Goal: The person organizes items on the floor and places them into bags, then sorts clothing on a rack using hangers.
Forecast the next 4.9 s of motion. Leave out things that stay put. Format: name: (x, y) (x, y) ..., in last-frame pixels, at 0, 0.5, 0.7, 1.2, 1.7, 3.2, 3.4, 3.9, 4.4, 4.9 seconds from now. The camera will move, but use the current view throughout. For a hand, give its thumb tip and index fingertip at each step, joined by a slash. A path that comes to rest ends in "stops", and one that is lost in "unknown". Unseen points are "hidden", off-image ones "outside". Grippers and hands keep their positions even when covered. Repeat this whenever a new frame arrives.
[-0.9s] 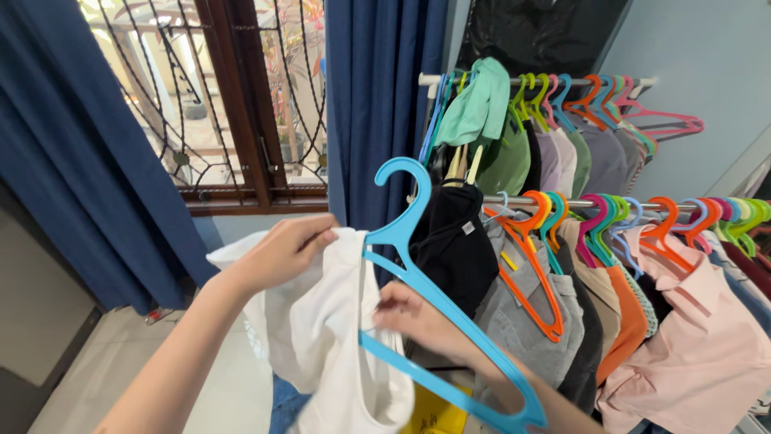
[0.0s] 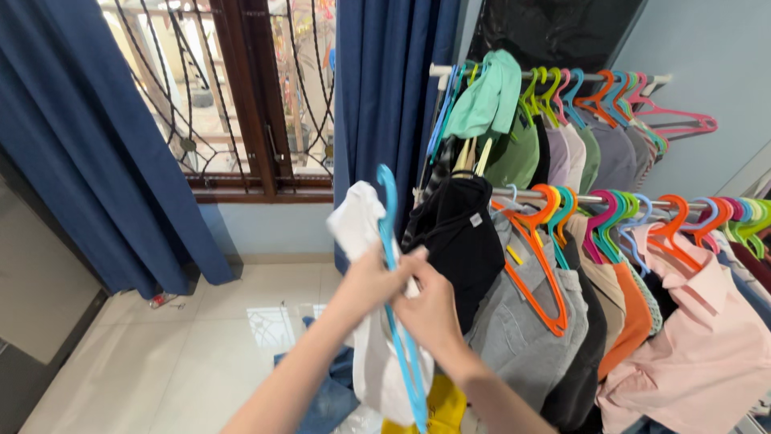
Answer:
blue plastic hanger: (389, 247) (394, 222) (406, 219) (373, 214) (341, 188) (338, 220) (391, 214) (531, 229) (552, 298) (524, 272)
white t-shirt: (383, 325) (382, 333) (382, 337) (401, 310) (372, 278) (364, 349) (404, 341) (450, 362) (443, 365) (416, 352)
left hand: (406, 247)/(399, 239) (404, 233)/(385, 249) (414, 230)/(394, 249) (384, 216)/(376, 246) (353, 187)/(365, 223) (366, 220)/(350, 238) (324, 234)/(281, 194) (378, 244)/(368, 236) (398, 255)/(383, 252) (344, 255)/(339, 285)
right hand: (393, 286)/(396, 262) (402, 255)/(395, 253) (407, 254)/(403, 247) (401, 284)/(405, 265) (385, 315)/(406, 270) (388, 300)/(388, 288) (464, 301)/(454, 289) (606, 287)/(601, 288) (504, 294)/(484, 304) (505, 314)/(492, 312)

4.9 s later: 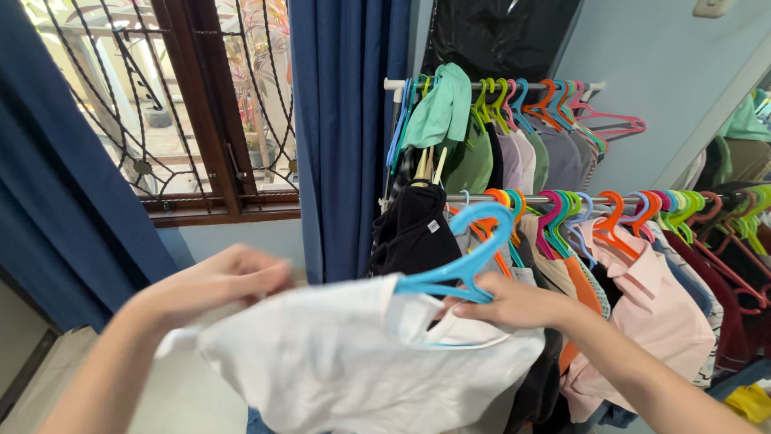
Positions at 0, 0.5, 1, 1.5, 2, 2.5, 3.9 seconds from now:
blue plastic hanger: (470, 271) (501, 326) (482, 366) (403, 326) (382, 336) (402, 358) (487, 213)
white t-shirt: (373, 362) (447, 390) (404, 375) (349, 379) (354, 402) (386, 403) (493, 311)
left hand: (288, 272)/(288, 304) (449, 384)/(468, 359) (429, 315)/(433, 308) (379, 301)/(387, 298) (366, 319)/(361, 314) (379, 335)/(376, 333) (434, 264)/(434, 244)
right hand: (455, 313)/(445, 313) (484, 306)/(465, 293) (468, 333)/(478, 320) (419, 309)/(408, 303) (418, 331)/(395, 326) (435, 368)/(421, 357) (492, 239)/(491, 235)

